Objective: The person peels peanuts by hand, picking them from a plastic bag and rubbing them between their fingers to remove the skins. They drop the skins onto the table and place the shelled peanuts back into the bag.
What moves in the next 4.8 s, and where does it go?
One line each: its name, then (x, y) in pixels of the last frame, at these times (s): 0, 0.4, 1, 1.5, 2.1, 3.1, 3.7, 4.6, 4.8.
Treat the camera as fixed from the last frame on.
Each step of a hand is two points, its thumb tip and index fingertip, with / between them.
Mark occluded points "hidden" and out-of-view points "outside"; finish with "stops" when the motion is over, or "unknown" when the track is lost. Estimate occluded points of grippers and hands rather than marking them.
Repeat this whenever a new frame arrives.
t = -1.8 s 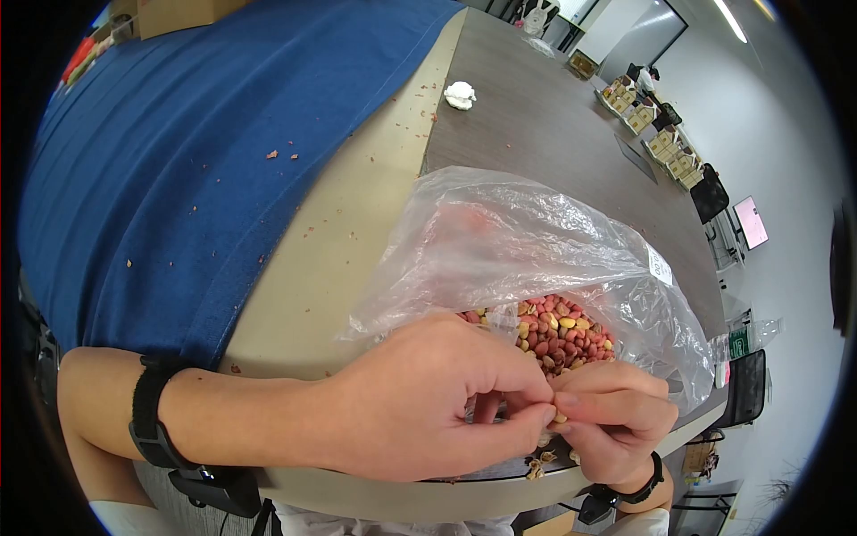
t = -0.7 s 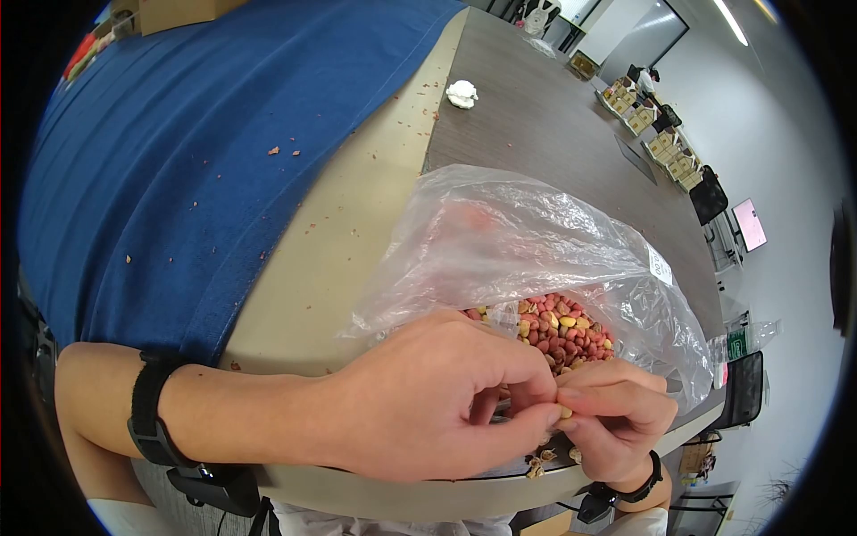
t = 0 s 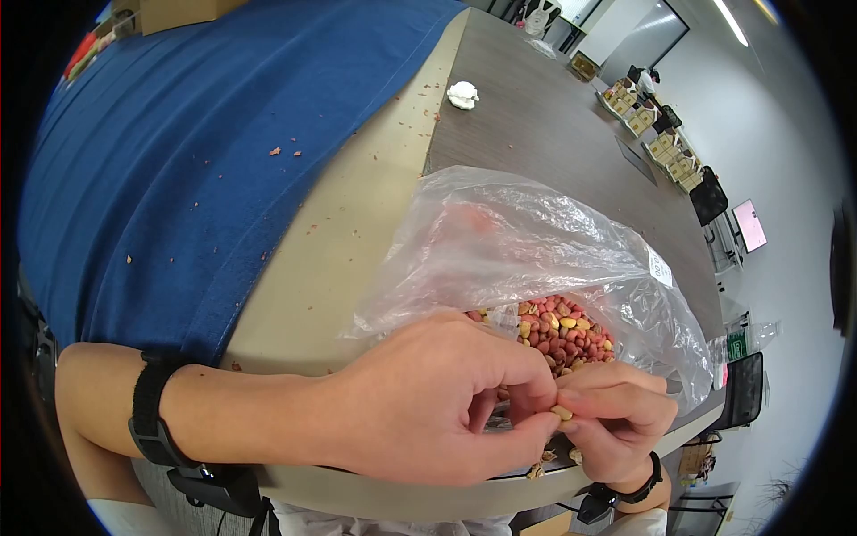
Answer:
left hand: (540, 423)/(545, 415) (534, 419)/(542, 414) (534, 421)/(539, 414) (544, 423)/(547, 415) (543, 429)/(560, 409) (556, 446)/(544, 425) (552, 422)/(549, 407) (545, 427)/(556, 415) (545, 428)/(555, 416)

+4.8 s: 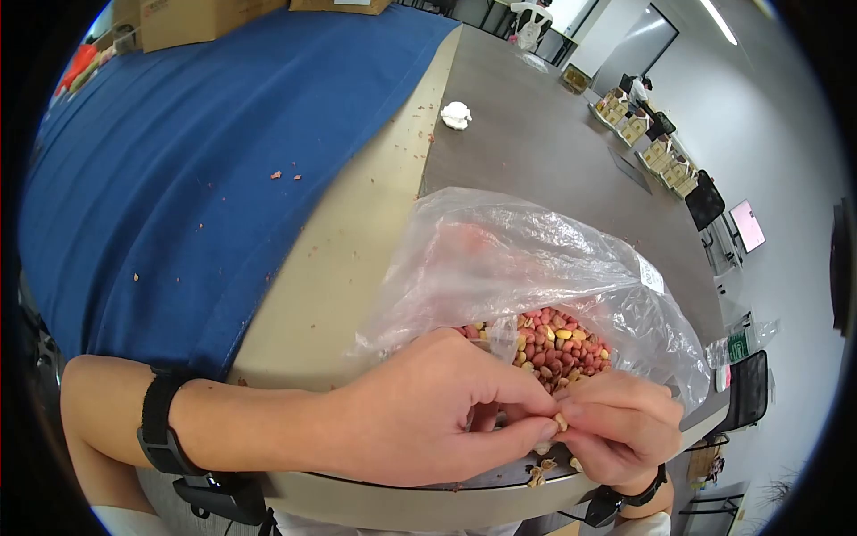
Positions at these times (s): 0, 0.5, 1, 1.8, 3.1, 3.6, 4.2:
pale peanut kernel: (560, 422) (553, 421) (554, 426) (558, 432) (585, 446) (579, 451) hidden
left hand: (540, 436)/(551, 423) (532, 432)/(544, 422) (538, 439)/(548, 432) (533, 445)/(546, 437) (533, 412)/(542, 413) (531, 404)/(546, 400) (528, 410)/(522, 406)
right hand: (544, 429)/(563, 407) (546, 423)/(558, 407) (545, 427)/(557, 412) (550, 428)/(567, 421) (570, 452)/(592, 426) (573, 456)/(584, 434) (548, 396)/(544, 381)

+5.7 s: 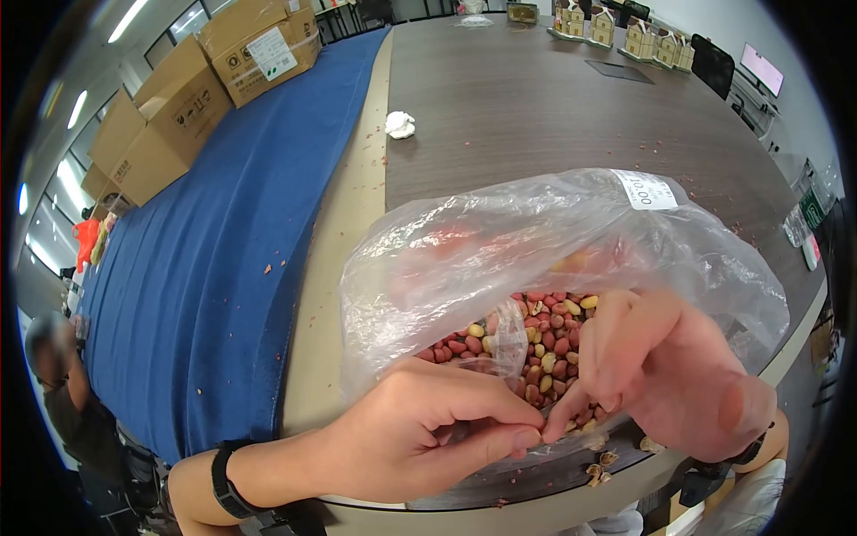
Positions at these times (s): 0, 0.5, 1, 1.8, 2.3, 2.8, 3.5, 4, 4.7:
left hand: (515, 441)/(530, 430) (516, 435)/(536, 419) (515, 427)/(536, 409) (465, 355)/(498, 299) (472, 362)/(505, 310) (488, 389)/(512, 352) (505, 402)/(511, 366) (497, 403)/(514, 349) (502, 418)/(513, 360)
right hand: (766, 383)/(614, 379) (768, 350)/(614, 354) (764, 359)/(619, 347) (632, 476)/(574, 389) (586, 473)/(553, 390) (578, 407)/(560, 390) (582, 380)/(561, 350) (588, 375)/(577, 353) (591, 382)/(566, 351)

